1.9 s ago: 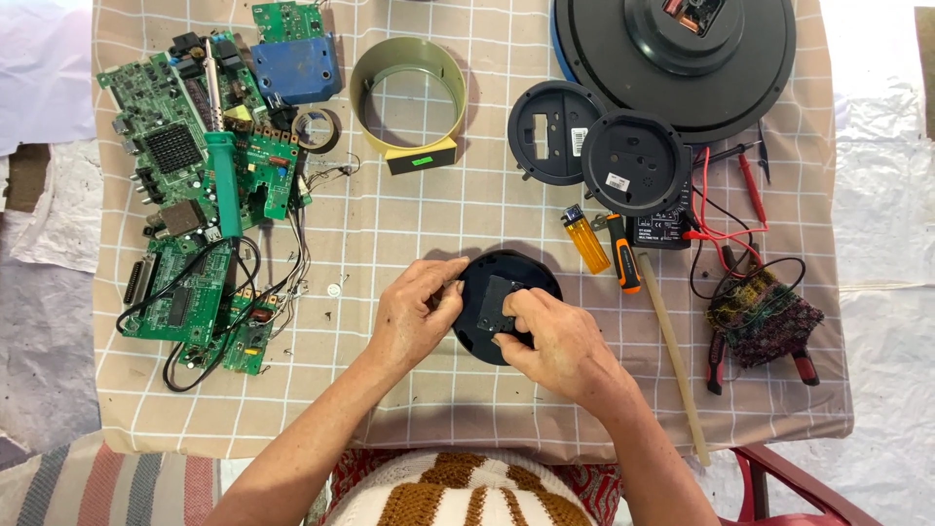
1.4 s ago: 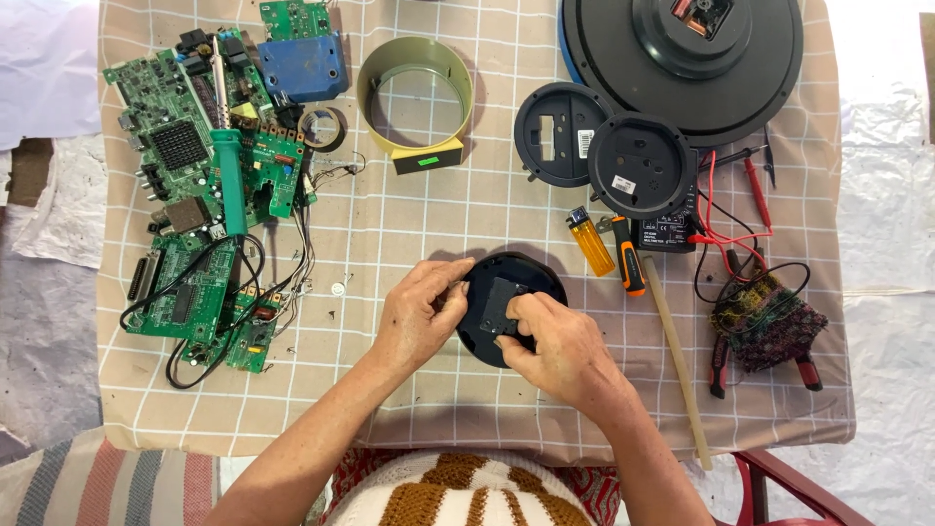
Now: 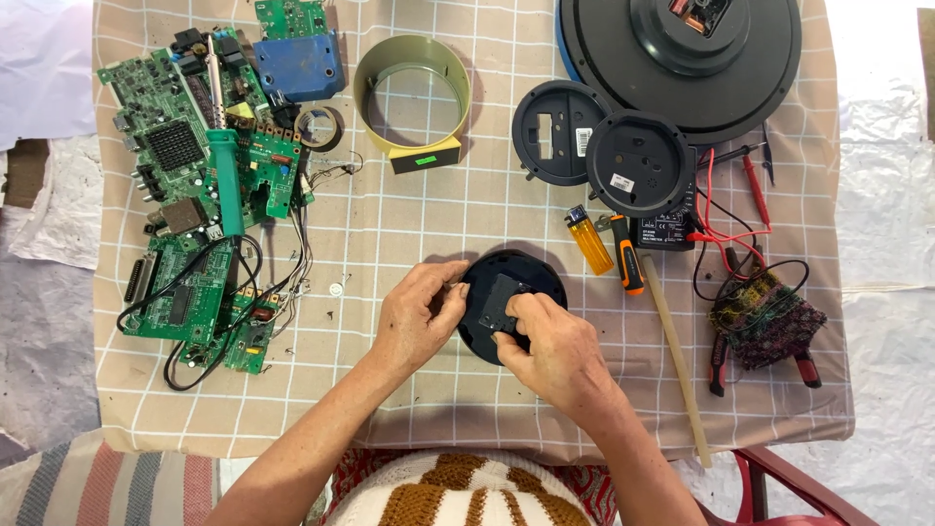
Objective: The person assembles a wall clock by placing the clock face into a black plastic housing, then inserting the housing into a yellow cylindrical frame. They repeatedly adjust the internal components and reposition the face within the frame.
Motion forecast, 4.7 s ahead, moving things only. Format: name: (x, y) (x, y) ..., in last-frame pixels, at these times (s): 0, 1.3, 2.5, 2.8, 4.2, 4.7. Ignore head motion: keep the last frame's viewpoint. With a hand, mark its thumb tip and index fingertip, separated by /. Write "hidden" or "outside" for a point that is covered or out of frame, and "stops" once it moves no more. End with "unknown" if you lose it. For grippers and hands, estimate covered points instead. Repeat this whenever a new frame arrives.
black round clock housing: (510, 307) (506, 321) (507, 326) (508, 326) (504, 325) (510, 334)
black-backed clock face with movement: (510, 305) (533, 318) (506, 324) (507, 323) (504, 323) (510, 332)
left hand: (464, 288)/(466, 266) (465, 283)/(468, 267) (463, 320)/(458, 290) (463, 317)/(458, 288) (469, 325)/(454, 288) (470, 342)/(454, 288)
right hand: (505, 335)/(506, 316) (529, 347)/(534, 331) (508, 359)/(505, 337) (508, 355)/(506, 334) (573, 326)/(580, 307) (551, 350)/(560, 315)

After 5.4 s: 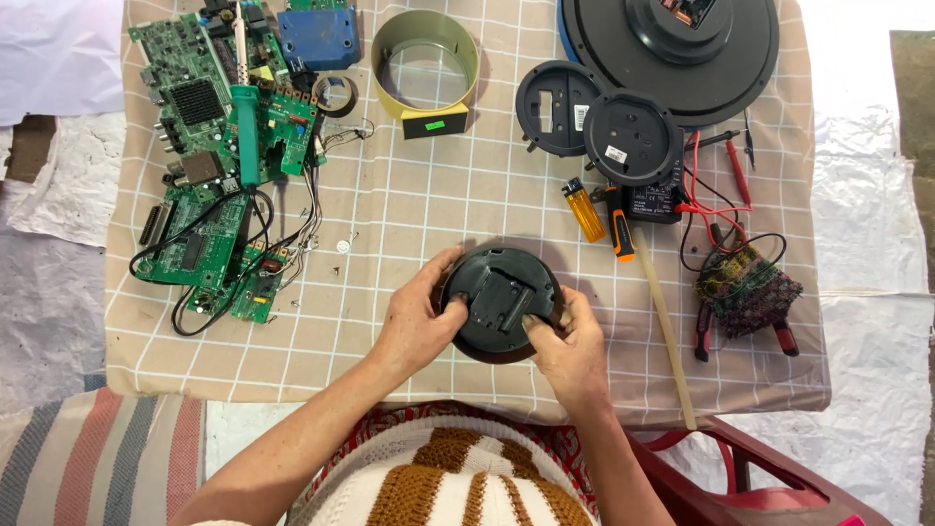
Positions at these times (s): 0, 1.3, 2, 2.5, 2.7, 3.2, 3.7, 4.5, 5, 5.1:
black round clock housing: (500, 304) (511, 264) (507, 259) (509, 241) (510, 236) (517, 236) (515, 236) (515, 235) (605, 254) (630, 255)
black-backed clock face with movement: (500, 301) (511, 264) (507, 259) (509, 240) (510, 236) (517, 235) (515, 234) (515, 233) (605, 254) (632, 253)
yellow cylindrical clock frame: (425, 67) (425, 67) (425, 67) (425, 67) (425, 67) (425, 67) (436, 58) (398, 223) (456, 275) (486, 283)
clear round clock glass: (427, 76) (427, 76) (427, 76) (427, 76) (427, 76) (427, 76) (437, 68) (403, 227) (462, 271) (489, 275)
left hand: (459, 298)/(457, 247) (479, 280)/(463, 229) (474, 277)/(463, 232) (446, 242)/(430, 204) (430, 204)/(415, 162) (438, 138)/(420, 84) (432, 132)/(429, 113) (398, 290)/(393, 270) (445, 330)/(451, 311) (471, 335)/(475, 313)
right hand: (530, 318)/(547, 289) (519, 294)/(541, 277) (514, 286)/(533, 277) (528, 262)/(546, 248) (530, 254)/(553, 238) (580, 255)/(574, 248) (569, 262)/(565, 251) (505, 300)/(526, 268) (598, 320)/(613, 303) (620, 320)/(640, 305)

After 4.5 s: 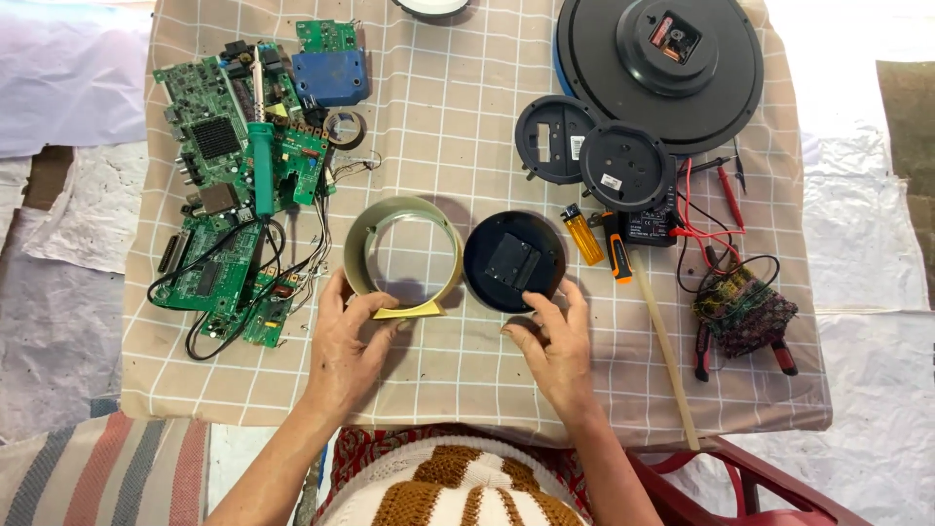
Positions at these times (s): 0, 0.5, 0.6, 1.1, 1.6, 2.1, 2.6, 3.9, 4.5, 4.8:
black round clock housing: (514, 263) (601, 282) (625, 284) (553, 305) (459, 365) (395, 214) (437, 174) (440, 159) (439, 159) (385, 129)
black-backed clock face with movement: (514, 262) (601, 282) (627, 282) (557, 303) (459, 364) (397, 215) (437, 174) (440, 159) (439, 159) (386, 129)
yellow cylindrical clock frame: (403, 256) (458, 306) (487, 313) (491, 335) (491, 335) (491, 335) (493, 285) (546, 233) (527, 260) (488, 256)
clear round clock glass: (408, 257) (464, 299) (490, 304) (496, 305) (502, 306) (507, 307) (509, 300) (553, 249) (521, 272) (489, 260)
left hand: (402, 319)/(397, 299) (448, 356)/(454, 339) (473, 361)/(477, 340) (469, 376)/(461, 302) (366, 302)/(486, 326) (319, 190)/(412, 161) (368, 156)/(448, 140) (380, 145)/(449, 133) (378, 146)/(444, 133) (317, 132)/(398, 99)
right hand: (506, 327)/(525, 295) (596, 346)/(610, 330) (618, 346)/(637, 331) (568, 372)/(584, 360) (497, 423)/(505, 410) (518, 392)/(535, 342) (521, 369)/(530, 344) (605, 279)/(566, 282) (557, 338)/(566, 309) (498, 321)/(510, 300)

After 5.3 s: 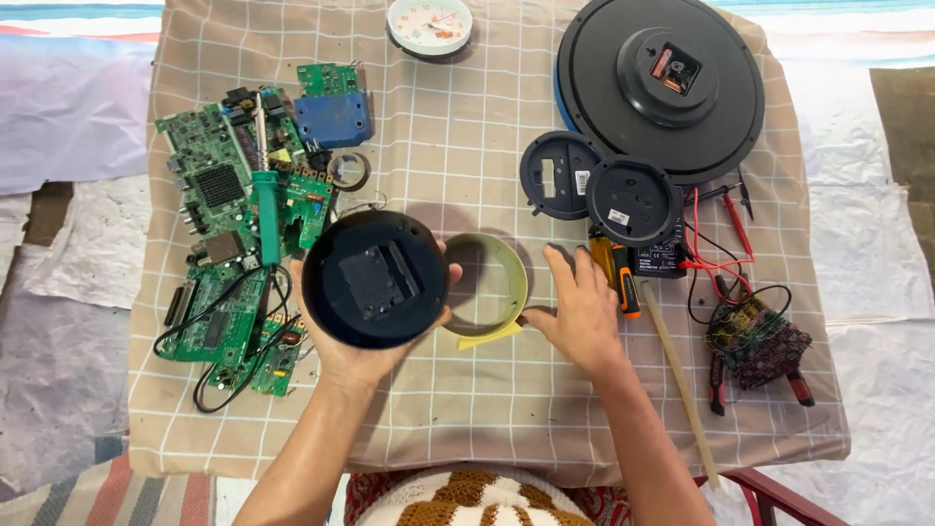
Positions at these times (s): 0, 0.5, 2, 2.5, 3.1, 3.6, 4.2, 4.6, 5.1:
black round clock housing: (375, 279) (385, 285) (461, 165) (461, 165) (460, 163) (473, 151) (513, 105) (561, 151) (485, 182)
black-backed clock face with movement: (377, 279) (385, 285) (461, 165) (461, 165) (460, 163) (472, 148) (471, 156) (470, 163) (469, 171)
yellow cylindrical clock frame: (479, 286) (479, 286) (521, 282) (512, 292) (517, 287) stops
clear round clock glass: (479, 286) (479, 286) (516, 285) (533, 379) (533, 379) (533, 379) (533, 379) (533, 379) (541, 362)
left hand: (296, 261)/(406, 228) (294, 265)/(368, 231) (420, 199)/(409, 180) (475, 272)/(475, 241) (445, 217)/(438, 181) (445, 203)/(435, 190) (420, 181)/(419, 144) (443, 232)/(458, 202) (427, 253)/(410, 219)
right hand: (525, 317)/(549, 250) (560, 281)/(583, 248) (543, 349)/(541, 320) (535, 357)/(536, 334) (548, 357)/(548, 312) (551, 355)/(548, 312) (553, 358)/(555, 312) (555, 359)/(554, 316) (572, 361)/(586, 310)

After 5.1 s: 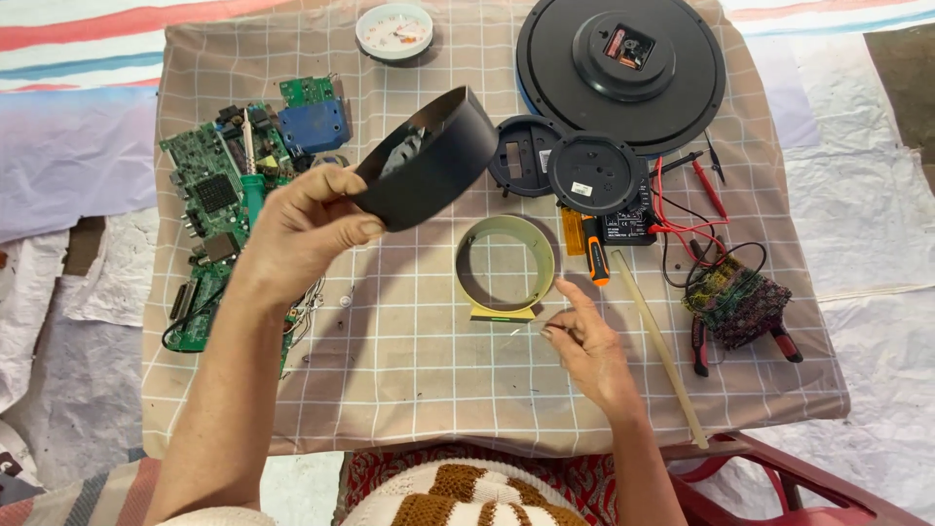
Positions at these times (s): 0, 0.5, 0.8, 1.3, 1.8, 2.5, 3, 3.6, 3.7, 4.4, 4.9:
black round clock housing: (425, 158) (399, 217) (387, 229) (393, 230) (394, 230) (399, 204) (415, 195) stops
black-backed clock face with movement: (409, 149) (396, 214) (386, 228) (390, 230) (392, 230) (399, 204) (415, 195) stops
yellow cylindrical clock frame: (505, 266) (505, 266) (505, 266) (505, 266) (505, 266) (497, 276) (509, 295) (487, 312) (487, 308) (493, 314) (497, 317)
clear round clock glass: (529, 345) (522, 269) (507, 266) (507, 279) (509, 280) (505, 280) (516, 296) (500, 304) (500, 304) (507, 310) (508, 313)
left hand: (382, 229)/(365, 199) (393, 277)/(375, 261) (386, 283)/(369, 269) (393, 283)/(379, 271) (394, 283)/(379, 269) (409, 252)/(396, 238) (410, 263)/(391, 235) (466, 323)/(450, 280) (467, 321)/(450, 278) (467, 318)/(462, 279) (461, 319)/(466, 299)
right hand: (549, 335)/(558, 285) (567, 263)/(571, 237) (540, 248)/(543, 228) (523, 250)/(522, 243) (517, 262)/(517, 259) (536, 272)/(539, 240) (562, 299)/(564, 264) (540, 321)/(542, 302) (542, 313)/(540, 293) (531, 315)/(551, 280) (533, 310)/(550, 276)

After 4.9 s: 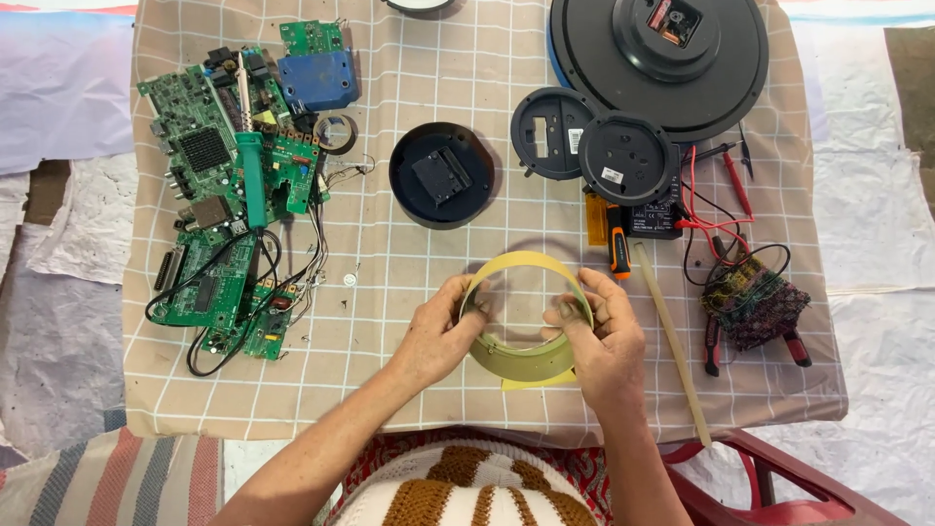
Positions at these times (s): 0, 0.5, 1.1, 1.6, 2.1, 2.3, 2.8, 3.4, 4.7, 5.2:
yellow cylindrical clock frame: (526, 316) (527, 319) (520, 297) (514, 293) (507, 281) stops
clear round clock glass: (524, 304) (525, 308) (526, 304) (514, 291) (513, 292) (509, 285) stops
left hand: (485, 314)/(490, 292) (487, 307)/(483, 270) (499, 292)/(479, 241) (482, 264)/(474, 245) (452, 253)/(460, 238) (446, 257)/(454, 246) (454, 260)/(461, 252) stops
right hand: (565, 310)/(583, 274) (566, 304)/(579, 275) (555, 296)/(567, 264) (546, 309)/(538, 302) (539, 309)/(528, 300) (533, 295)/(520, 290) (525, 292)/(511, 283) (535, 316)/(521, 293) (542, 298)/(538, 291) (538, 290)/(537, 277)

